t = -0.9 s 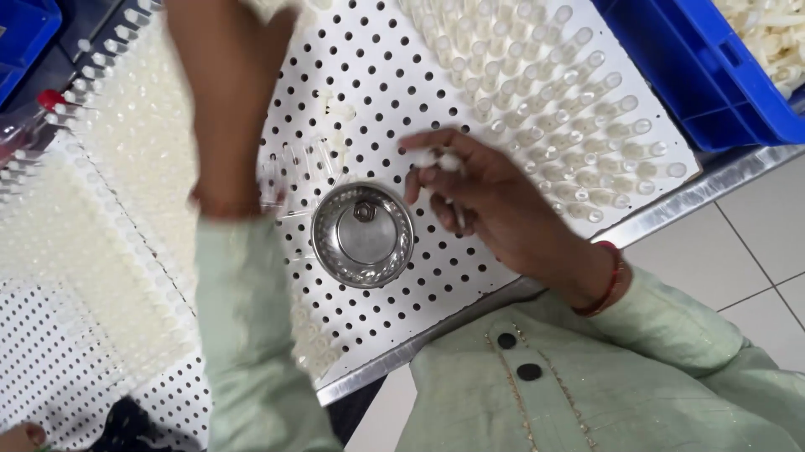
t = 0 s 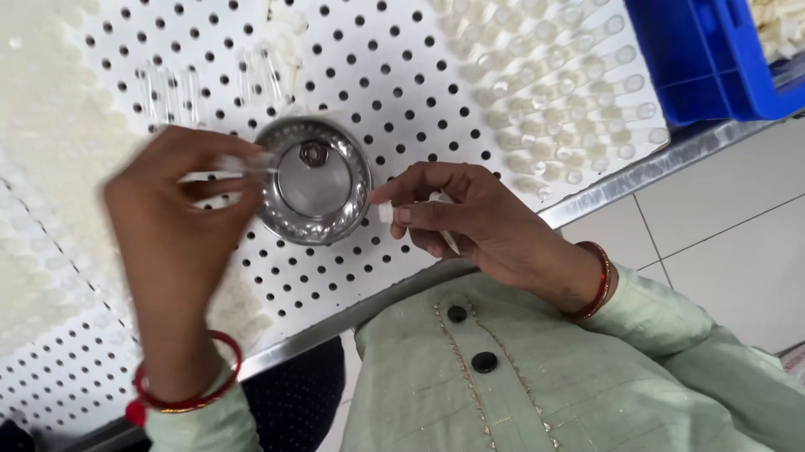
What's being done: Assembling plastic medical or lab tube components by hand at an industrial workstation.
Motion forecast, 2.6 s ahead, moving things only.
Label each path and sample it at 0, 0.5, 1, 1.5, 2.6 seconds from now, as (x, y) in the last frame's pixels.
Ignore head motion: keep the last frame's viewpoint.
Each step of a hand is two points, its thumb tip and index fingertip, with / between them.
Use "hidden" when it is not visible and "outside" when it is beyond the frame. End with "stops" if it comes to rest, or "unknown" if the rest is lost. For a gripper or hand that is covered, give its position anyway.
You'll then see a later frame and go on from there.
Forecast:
clear plastic tube: (247, 164) (302, 177) (328, 209) (342, 200) hidden
small white plastic plunger cap: (386, 212) (378, 213) (366, 200) (380, 193) hidden
bunch of white plastic parts: (440, 207) (440, 206) (437, 191) (457, 176) (427, 229)
left hand: (250, 165)/(238, 132) (309, 188)/(300, 164) (332, 216)/(324, 195) (347, 210)/(335, 183) unknown
right hand: (407, 215)/(382, 203) (397, 215)/(375, 200) (381, 200)/(378, 199) (397, 198)/(400, 190) (429, 239)/(411, 218)

